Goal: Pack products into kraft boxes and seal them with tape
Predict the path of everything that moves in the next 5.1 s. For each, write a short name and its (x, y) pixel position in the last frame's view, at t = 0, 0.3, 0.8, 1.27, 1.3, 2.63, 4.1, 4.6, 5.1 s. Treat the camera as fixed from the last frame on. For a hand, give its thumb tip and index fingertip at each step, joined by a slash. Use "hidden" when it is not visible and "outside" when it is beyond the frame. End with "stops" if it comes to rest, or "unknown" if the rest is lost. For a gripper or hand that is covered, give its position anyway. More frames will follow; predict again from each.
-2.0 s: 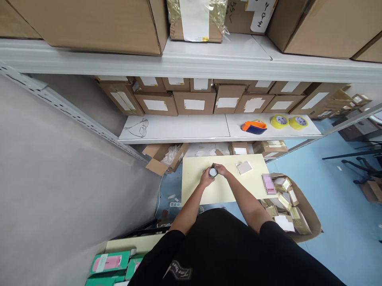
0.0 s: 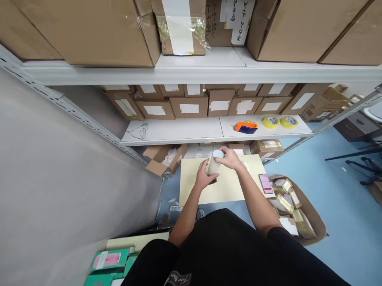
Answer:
white bottle with pale blue cap: (215, 163) (213, 157) (219, 154) (220, 152) (221, 152) (219, 155) (209, 175) (204, 173) (190, 168)
small green product carton: (213, 180) (213, 180) (213, 180) (213, 180) (213, 180) (213, 180) (210, 177) (205, 175) (191, 171)
left hand: (217, 174)/(208, 160) (220, 164)/(211, 153) (226, 155)/(215, 141) (226, 152)/(206, 136) (226, 152)/(207, 136) (223, 151)/(209, 137) (212, 181)/(207, 170) (204, 180)/(201, 171) unknown
right hand: (215, 158)/(217, 154) (220, 162)/(219, 147) (224, 170)/(225, 146) (224, 169)/(228, 144) (225, 169)/(228, 144) (221, 171)/(229, 146) unknown

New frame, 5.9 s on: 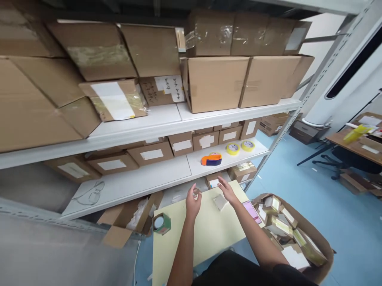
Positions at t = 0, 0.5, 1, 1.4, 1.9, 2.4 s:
orange and blue tape dispenser: (212, 160) (211, 158) (210, 168) (210, 210) (238, 221) (245, 222)
left hand: (199, 193)/(196, 183) (208, 193)/(204, 183) (196, 202)/(189, 190) (189, 221)/(186, 208) (198, 235)/(193, 220) (214, 252)/(207, 235)
right hand: (217, 183)/(216, 176) (213, 163)/(210, 157) (214, 173)/(212, 167) (217, 216)/(215, 210) (241, 225)/(240, 223) (235, 224)/(231, 216)

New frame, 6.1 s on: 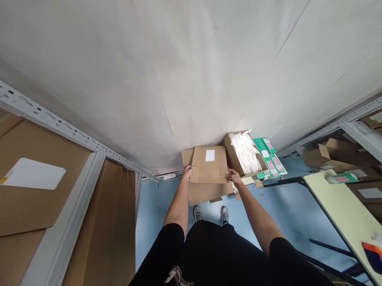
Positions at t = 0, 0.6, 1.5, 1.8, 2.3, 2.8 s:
kraft box with white label: (209, 165) (223, 165) (364, 200) outside outside (375, 202)
right hand: (227, 177)/(226, 171) (248, 185)/(244, 169) outside outside outside (374, 229)/(376, 226)

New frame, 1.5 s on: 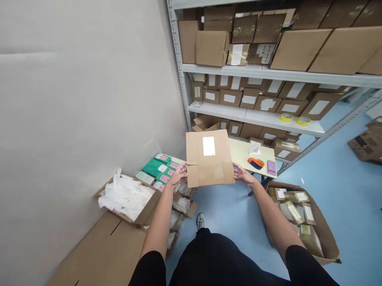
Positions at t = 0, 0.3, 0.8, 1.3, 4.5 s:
kraft box with white label: (209, 158) (219, 146) (231, 139) (233, 140) (234, 136)
left hand: (189, 175)/(187, 162) (198, 156)/(199, 148) (212, 145)/(214, 139) (223, 140)/(222, 137) (230, 132)/(226, 129)
right hand: (235, 178)/(231, 163) (240, 165)/(239, 152) (246, 158)/(247, 149) (244, 154)/(245, 150) (243, 140)/(244, 137)

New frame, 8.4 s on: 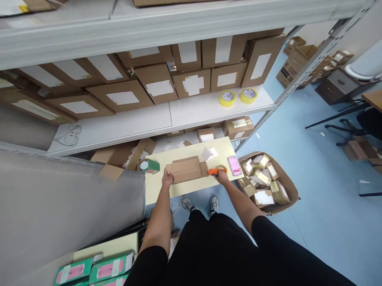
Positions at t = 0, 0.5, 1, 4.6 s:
orange and blue tape dispenser: (217, 171) (204, 170) (190, 172) (188, 169)
right hand: (215, 178)/(216, 172) (205, 175)/(206, 168) (190, 175)/(191, 171) (187, 170)/(196, 167)

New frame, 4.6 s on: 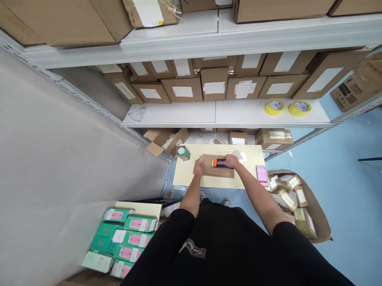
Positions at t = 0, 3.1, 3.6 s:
orange and blue tape dispenser: (220, 163) (249, 176) (249, 176)

